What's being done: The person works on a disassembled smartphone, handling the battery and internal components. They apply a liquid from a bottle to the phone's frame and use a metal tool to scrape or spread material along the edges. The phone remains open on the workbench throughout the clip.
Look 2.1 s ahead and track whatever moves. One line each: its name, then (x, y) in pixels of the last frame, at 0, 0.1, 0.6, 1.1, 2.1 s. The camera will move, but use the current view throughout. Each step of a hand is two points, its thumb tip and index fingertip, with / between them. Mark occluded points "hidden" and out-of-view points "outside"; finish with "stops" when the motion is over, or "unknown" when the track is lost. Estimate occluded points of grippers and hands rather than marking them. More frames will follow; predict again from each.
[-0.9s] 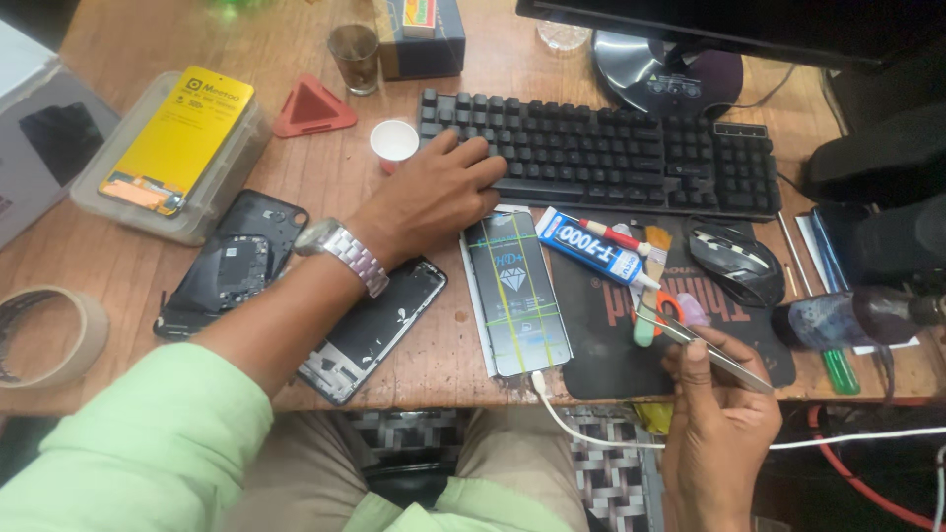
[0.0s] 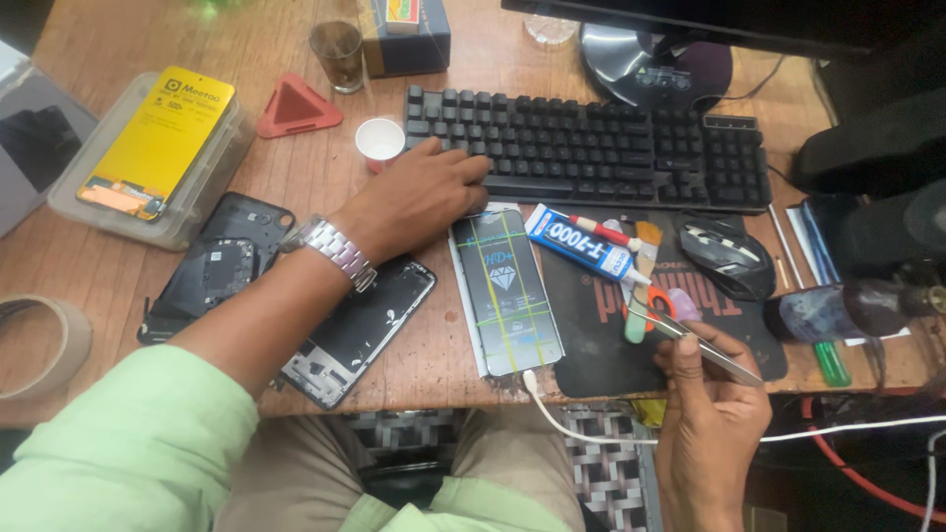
metal tweezers: (698, 344) (697, 350) (699, 347) (644, 344) (434, 384)
left hand: (465, 202)/(467, 206) (460, 205)/(467, 209) (448, 203)/(451, 213) (346, 303)/(347, 280) (214, 453)/(220, 433)
right hand: (681, 343)/(688, 327) (685, 344)/(691, 328) (690, 345)/(696, 332) (631, 343)/(635, 333) (414, 387)/(424, 368)

